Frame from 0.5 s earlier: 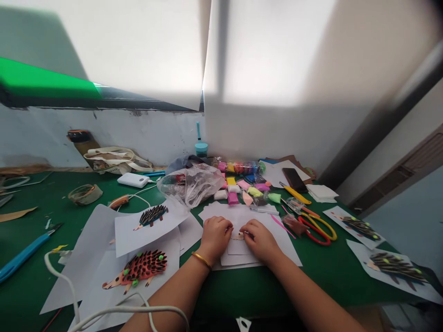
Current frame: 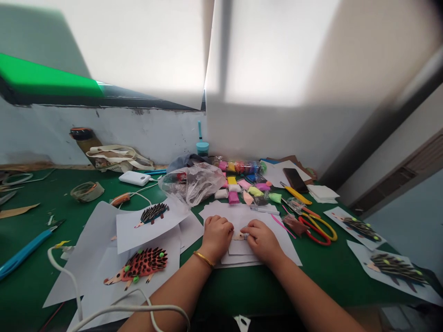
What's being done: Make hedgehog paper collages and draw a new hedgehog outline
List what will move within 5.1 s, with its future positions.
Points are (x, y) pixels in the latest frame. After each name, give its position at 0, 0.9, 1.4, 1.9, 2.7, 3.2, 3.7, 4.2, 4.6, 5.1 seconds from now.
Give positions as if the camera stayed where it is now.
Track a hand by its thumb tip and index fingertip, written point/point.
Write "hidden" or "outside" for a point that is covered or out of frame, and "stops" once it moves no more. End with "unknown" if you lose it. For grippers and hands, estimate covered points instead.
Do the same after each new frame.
small piece of pink clay: hidden hidden hidden hidden hidden hidden hidden hidden (271, 184) (243, 217)
left hand: (232, 231)/(233, 232) (232, 231)/(234, 231) (222, 217)/(223, 219) (223, 216)/(222, 220) (229, 224)/(229, 225) (225, 216)/(227, 218) (226, 216)/(228, 220) (227, 217)/(229, 221) (227, 217)/(229, 222) (237, 224)/(237, 214)
right hand: (250, 235)/(240, 233) (252, 232)/(242, 229) (269, 224)/(261, 216) (267, 227)/(258, 217) (265, 225)/(257, 220) (266, 224)/(258, 218) (273, 200)/(273, 192) (271, 194)/(271, 190) (270, 184)/(271, 182) (246, 216)/(242, 220)

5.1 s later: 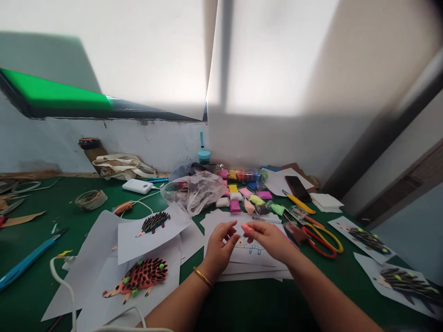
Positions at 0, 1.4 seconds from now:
left hand: (238, 235)/(239, 224) (237, 234)/(240, 235)
right hand: (247, 227)/(243, 230) (248, 236)/(243, 233)

